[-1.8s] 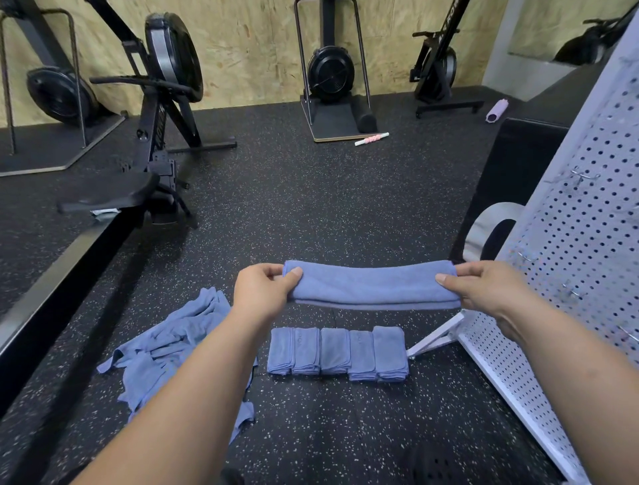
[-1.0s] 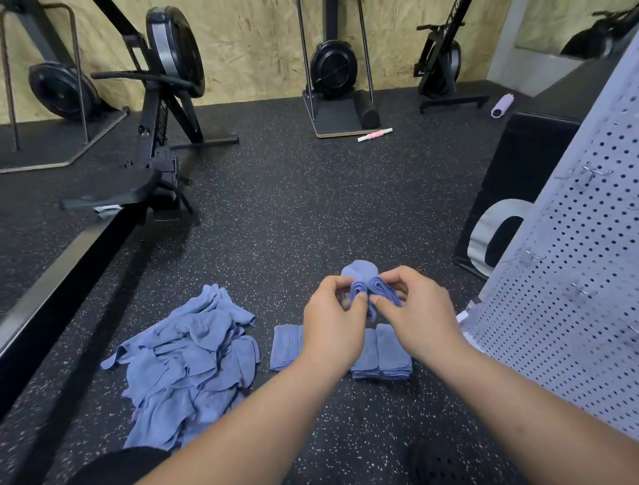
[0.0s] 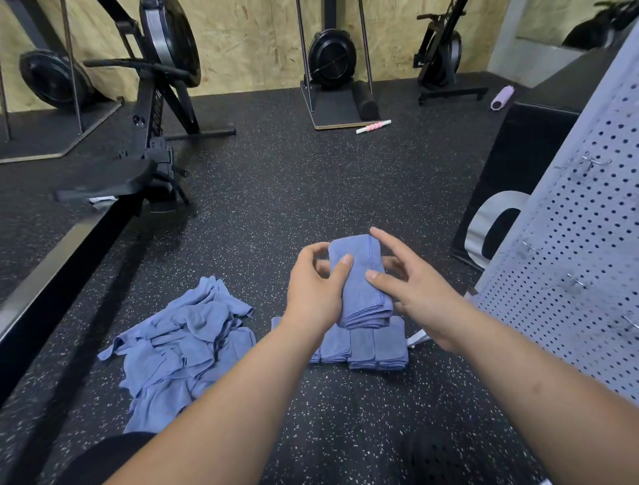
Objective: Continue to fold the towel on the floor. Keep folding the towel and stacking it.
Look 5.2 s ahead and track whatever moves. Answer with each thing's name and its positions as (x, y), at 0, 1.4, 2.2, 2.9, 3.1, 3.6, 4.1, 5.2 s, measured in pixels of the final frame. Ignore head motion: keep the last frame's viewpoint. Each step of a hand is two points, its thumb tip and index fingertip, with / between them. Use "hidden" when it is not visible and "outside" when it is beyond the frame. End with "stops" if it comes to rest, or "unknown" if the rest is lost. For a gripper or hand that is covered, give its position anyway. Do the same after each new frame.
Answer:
blue microfiber towel: (359, 280) (360, 339) stops
blue microfiber towel: (200, 320) (200, 320) (200, 320) (200, 320) (200, 320) (200, 320) (195, 318) (285, 343)
left hand: (347, 254)/(332, 246) (353, 351)/(357, 322) (360, 350)/(358, 323) (293, 381)/(288, 350) (257, 394)/(249, 367) (210, 357)/(201, 331) (189, 328)/(188, 316) (224, 277)/(229, 264)
right hand: (369, 272)/(372, 230) (372, 345)/(366, 325) (368, 345)/(367, 325) (349, 361)/(349, 336) (321, 370)/(322, 344) (261, 359)/(263, 336) (258, 342)/(257, 318) (299, 303)/(295, 301)

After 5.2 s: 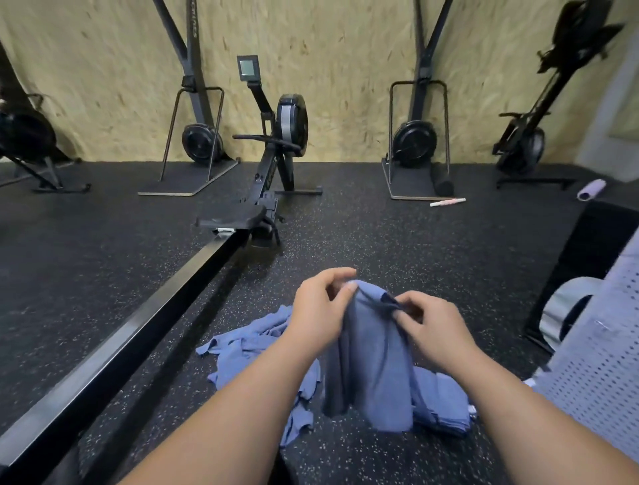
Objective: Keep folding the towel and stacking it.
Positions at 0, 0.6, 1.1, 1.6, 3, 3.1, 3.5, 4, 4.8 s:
blue microfiber towel: (371, 352) (440, 381) (419, 343) (404, 364) (429, 349) (422, 362) (422, 370) (417, 321) (418, 375)
left hand: (351, 284)/(356, 276) (426, 308)/(426, 327) (404, 300)/(407, 309) (412, 305)/(413, 308) (418, 302)/(423, 298) (416, 303)/(417, 304) (418, 301)/(416, 304) (372, 258)/(374, 260) (417, 308)/(417, 310)
right hand: (394, 316)/(392, 314) (424, 318)/(425, 325) (444, 309)/(445, 300) (415, 308)/(421, 308) (435, 296)/(436, 296) (432, 300)/(433, 301) (429, 315)/(432, 312) (459, 303)/(462, 304) (428, 310)/(431, 312)

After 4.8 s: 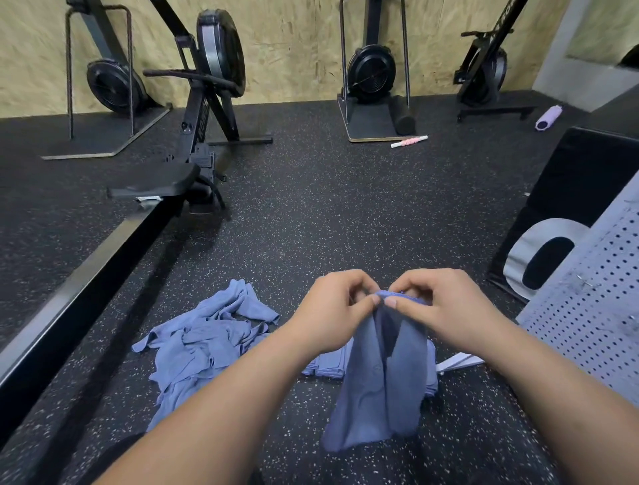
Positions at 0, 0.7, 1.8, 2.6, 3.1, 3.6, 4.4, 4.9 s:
blue microfiber towel: (381, 372) (383, 298) (384, 348) (388, 337) (371, 292) (386, 297) (404, 307) (402, 268)
left hand: (376, 296)/(376, 300) (320, 253)/(321, 251) (379, 280)/(377, 260) (351, 267)/(354, 268) (297, 243)/(298, 245) (297, 255)/(301, 257) (285, 248)/(288, 252) (297, 233)/(304, 235)
right hand: (389, 302)/(392, 304) (436, 246)/(424, 240) (388, 287)/(391, 265) (401, 296)/(401, 292) (439, 289)/(465, 299) (475, 252)/(473, 248) (475, 231)/(476, 243) (501, 215)/(495, 230)

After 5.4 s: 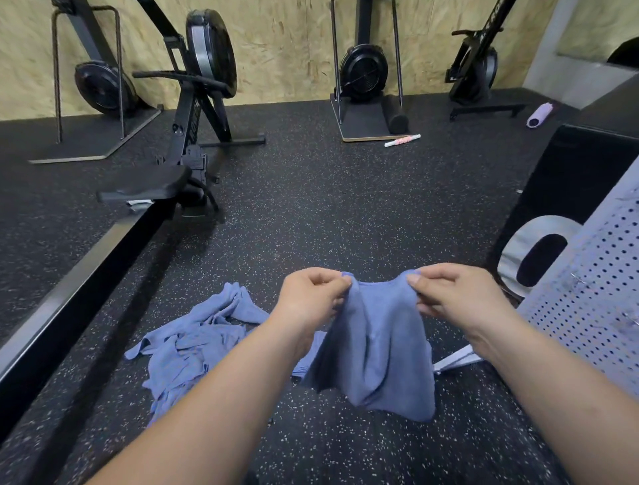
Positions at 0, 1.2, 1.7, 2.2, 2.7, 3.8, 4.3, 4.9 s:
blue microfiber towel: (377, 343) (380, 314) (363, 311) (377, 329) (372, 327) (366, 303) (368, 283) (379, 285)
left hand: (349, 281)/(348, 284) (352, 296)/(358, 279) (336, 273)/(341, 268) (343, 279)/(340, 277) (322, 283)/(333, 265) (322, 244)/(331, 237) (278, 236)/(283, 233) (339, 247)/(330, 229)
right hand: (409, 279)/(410, 280) (390, 279)/(392, 277) (410, 294)/(417, 295) (415, 288)/(422, 289) (397, 305)/(407, 304) (399, 345)/(414, 335) (421, 283)/(423, 267) (417, 277)/(415, 264)

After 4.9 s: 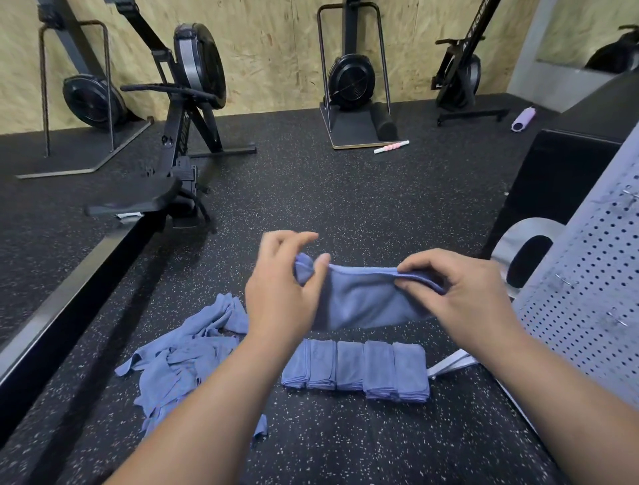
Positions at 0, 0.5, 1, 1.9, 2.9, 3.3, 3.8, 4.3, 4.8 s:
blue microfiber towel: (366, 294) (362, 338) (359, 331) (362, 334) (370, 291) (387, 275) (379, 314) (379, 284) (386, 269)
left hand: (325, 257)/(317, 239) (371, 295)/(370, 295) (356, 284)/(359, 287) (366, 290)/(367, 292) (312, 254)/(299, 249) (293, 240)/(289, 257) (308, 281)/(287, 270) (309, 279)/(306, 249) (299, 262)/(301, 263)
right hand: (403, 284)/(401, 272) (391, 296)/(400, 288) (395, 281)/(396, 269) (395, 294)/(405, 285) (445, 265)/(446, 264) (477, 234)/(472, 239) (440, 281)/(452, 262) (439, 278)/(439, 258) (455, 262)/(455, 264)

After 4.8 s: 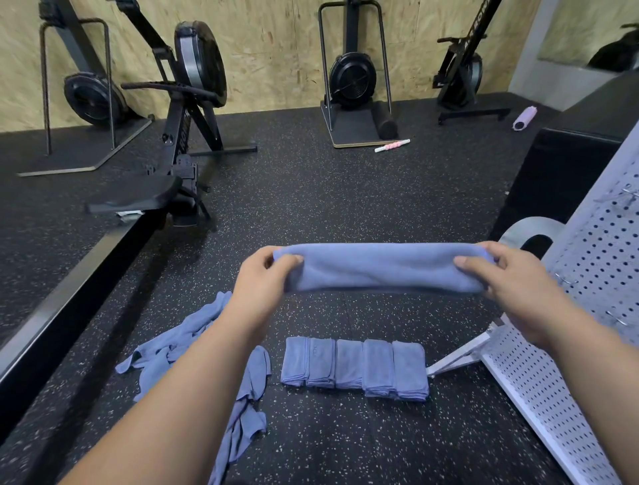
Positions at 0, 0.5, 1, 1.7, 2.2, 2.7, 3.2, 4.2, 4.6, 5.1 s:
blue microfiber towel: (384, 267) (379, 289) (377, 285) (391, 298) (377, 319) (361, 363) (345, 356) stops
left hand: (297, 260)/(299, 261) (299, 273)/(300, 276) (365, 298)/(360, 291) (374, 278)/(357, 278) (368, 313)/(351, 289) (356, 372)/(358, 350) (336, 370)/(341, 346) (347, 368)/(345, 344) (298, 384)/(293, 361) (221, 401)/(214, 377)
right hand: (454, 260)/(454, 263) (443, 284)/(447, 269) (380, 299)/(385, 280) (397, 283)/(401, 252) (380, 321)/(394, 283) (373, 375)/(365, 359) (352, 366)/(352, 349) (350, 366)/(351, 347) (327, 367)/(330, 347) (276, 385)/(281, 363)

